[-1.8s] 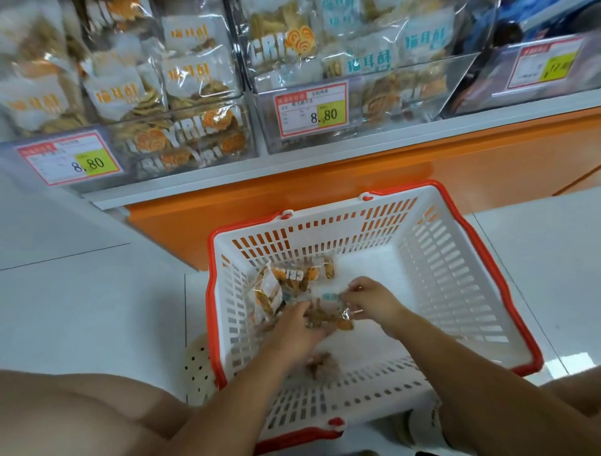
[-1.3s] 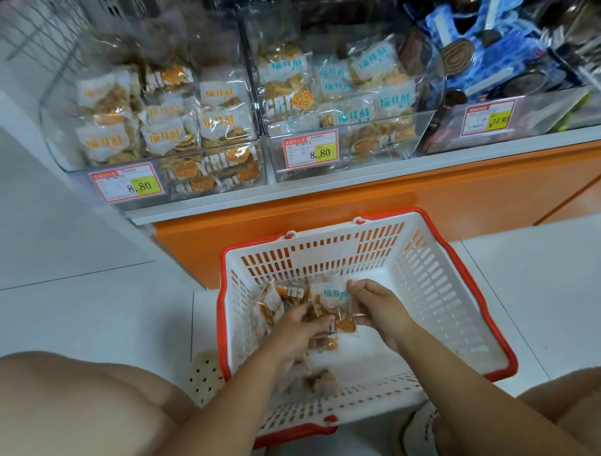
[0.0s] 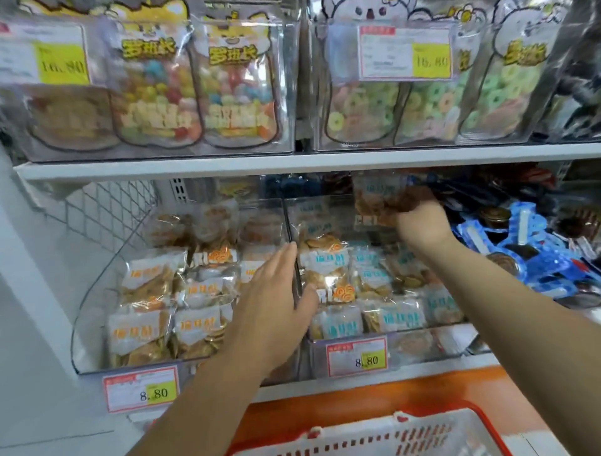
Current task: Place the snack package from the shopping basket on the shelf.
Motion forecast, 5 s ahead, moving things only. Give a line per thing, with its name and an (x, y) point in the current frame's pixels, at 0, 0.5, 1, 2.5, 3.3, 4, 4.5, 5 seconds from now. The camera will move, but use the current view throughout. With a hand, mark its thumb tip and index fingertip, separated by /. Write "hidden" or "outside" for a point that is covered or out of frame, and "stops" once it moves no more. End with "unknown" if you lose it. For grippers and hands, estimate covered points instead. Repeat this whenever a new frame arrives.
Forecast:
clear snack packet with teal label: (378, 199) (350, 212) (351, 213) (351, 213) (351, 213) (351, 213) (351, 213) hidden
clear snack packet with teal label: hidden hidden hidden outside outside (410, 434) (410, 246) (357, 219)
left hand: (311, 273)/(288, 226) (311, 276)/(294, 228) (368, 401)/(374, 359) outside outside outside/(395, 442) (330, 298)/(312, 250) (312, 281)/(296, 237)
right hand: (374, 208)/(386, 196) (350, 216)/(365, 213) (456, 332)/(456, 316) outside outside outside/(426, 419) (413, 250)/(433, 234) (362, 231)/(370, 219)

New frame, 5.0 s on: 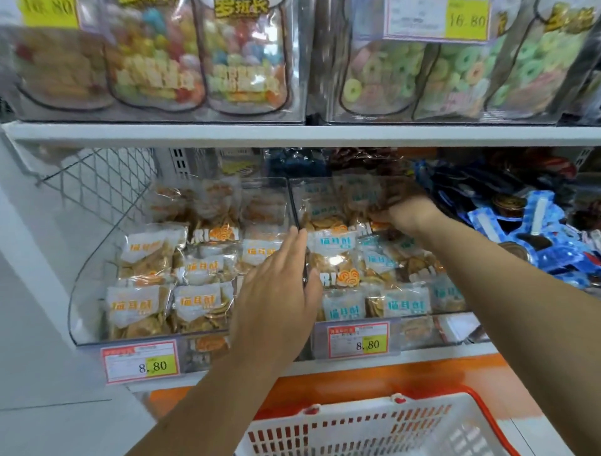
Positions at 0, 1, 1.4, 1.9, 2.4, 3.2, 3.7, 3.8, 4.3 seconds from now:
clear snack packet with teal label: hidden hidden outside outside outside outside (406, 446) (422, 376) (378, 245)
left hand: (317, 262)/(301, 216) outside outside outside outside outside (406, 445)/(396, 416) (411, 383)/(407, 358) (318, 275)/(295, 223)
right hand: (368, 214)/(377, 202) outside outside/(315, 452) outside outside outside (411, 446)/(404, 424) (423, 379)/(421, 368) (376, 239)/(397, 227)

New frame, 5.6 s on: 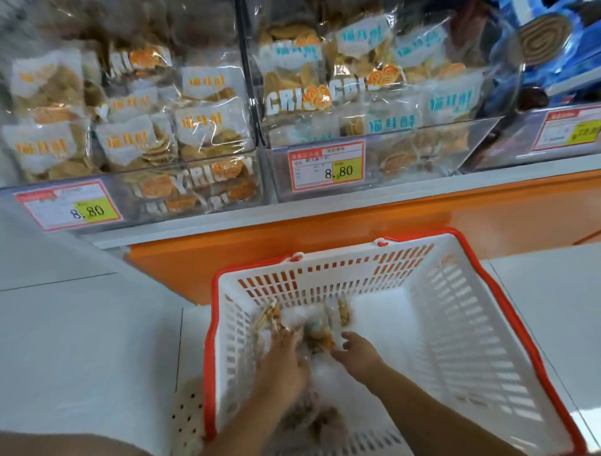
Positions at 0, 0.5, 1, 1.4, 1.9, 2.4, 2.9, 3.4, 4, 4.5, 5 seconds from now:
clear snack packet with teal label: (319, 334) (328, 323) (358, 332) (363, 336) (377, 298) (472, 15) outside outside stops
clear snack packet with teal label: (340, 312) (340, 312) (340, 312) (340, 312) (340, 312) (340, 312) (340, 312) (340, 312) (340, 312) (340, 312) (333, 326)
left hand: (305, 353)/(303, 317) (316, 323)/(306, 319) (355, 341)/(351, 322) (360, 348)/(356, 330) (384, 299)/(371, 276) (299, 52)/outside (262, 49)/outside (269, 51)/outside (297, 128)/(300, 88) (314, 354)/(311, 330) (306, 325)/(309, 337)
right hand: (329, 349)/(341, 336) (345, 333)/(340, 338) (380, 311)/(368, 313) (386, 315)/(372, 315) (393, 303)/(391, 281) outside outside outside (499, 94)/(514, 49) (355, 330)/(365, 309) (329, 323)/(343, 322)

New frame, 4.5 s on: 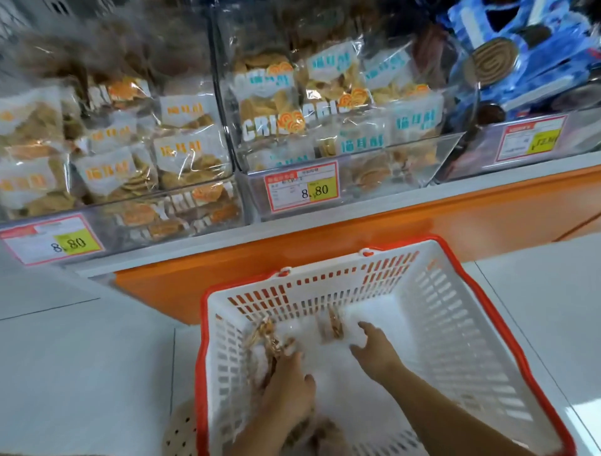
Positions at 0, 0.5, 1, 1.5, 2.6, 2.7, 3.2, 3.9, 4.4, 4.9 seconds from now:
clear snack packet with teal label: (332, 323) (325, 333) (336, 355) (365, 385) (381, 312) (412, 229) outside (366, 24) (373, 28) (373, 28)
left hand: (308, 368)/(304, 344) (298, 339)/(302, 351) (320, 329)/(316, 312) (344, 346)/(340, 321) (361, 299)/(356, 279) (359, 242)/(356, 221) (234, 100)/(200, 40) (234, 94)/(203, 38) (301, 372)/(306, 347) (284, 406)/(283, 381)
right hand: (348, 340)/(357, 319) (322, 335)/(336, 333) (352, 349)/(340, 323) (372, 337)/(376, 324) (374, 301)/(397, 278) (394, 239)/(431, 206) outside (401, 13)/outside (349, 327)/(341, 321) (297, 421)/(308, 415)

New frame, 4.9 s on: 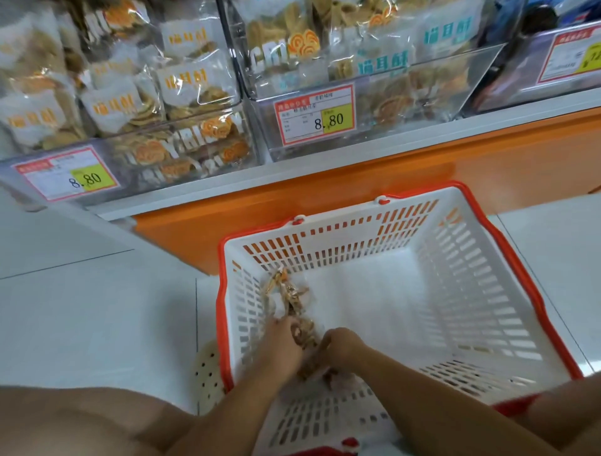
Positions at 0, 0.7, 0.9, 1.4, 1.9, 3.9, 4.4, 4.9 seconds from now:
clear snack packet with orange label: (312, 359) (344, 297) (360, 293) (359, 287) (332, 281) (114, 37) stops
clear snack packet with orange label: (340, 379) (340, 379) (340, 379) (340, 379) (340, 379) (339, 379) (351, 343) (372, 321)
left hand: (300, 345)/(298, 323) (330, 281)/(338, 281) (345, 295)/(346, 274) (353, 299)/(349, 277) (317, 279)/(315, 245) (315, 374)/(310, 355) (337, 364)/(333, 326) (359, 314)/(353, 306)
right hand: (312, 358)/(322, 354) (380, 294)/(375, 296) (389, 283)/(377, 281) (385, 285)/(385, 256) (348, 277)/(341, 266) (327, 368)/(343, 346) (346, 327)/(348, 344) (376, 295)/(372, 295)

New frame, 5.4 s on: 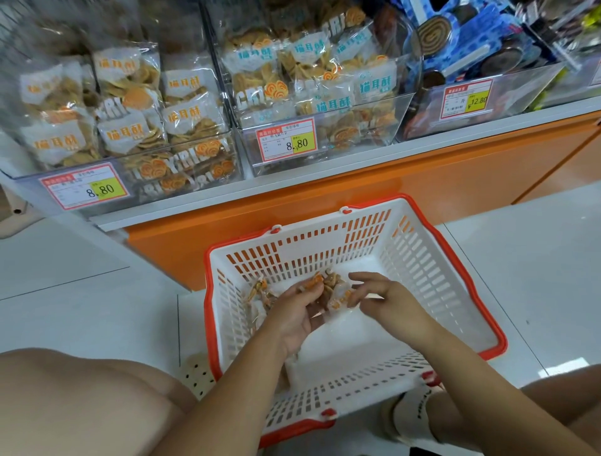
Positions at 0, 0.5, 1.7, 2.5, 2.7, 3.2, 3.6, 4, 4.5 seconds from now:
clear snack packet with orange label: (331, 293) (338, 295) (290, 194) (162, 9) (168, 15) (176, 27) stops
clear snack packet: (278, 335) (278, 335) (278, 335) (278, 335) (278, 335) (278, 335) (278, 335) (287, 330) (321, 315)
left hand: (326, 286)/(328, 276) (326, 292)/(325, 284) (277, 201)/(272, 192) (128, 156)/(113, 125) (126, 156)/(114, 125) (116, 138)/(105, 114) (278, 292)/(279, 276) (283, 335)/(283, 318) (309, 308)/(314, 304)
right hand: (358, 305)/(347, 304) (352, 274)/(350, 267) (293, 197)/(309, 188) outside outside outside (312, 243)/(303, 236) (327, 329)/(328, 323) (332, 299)/(332, 303)

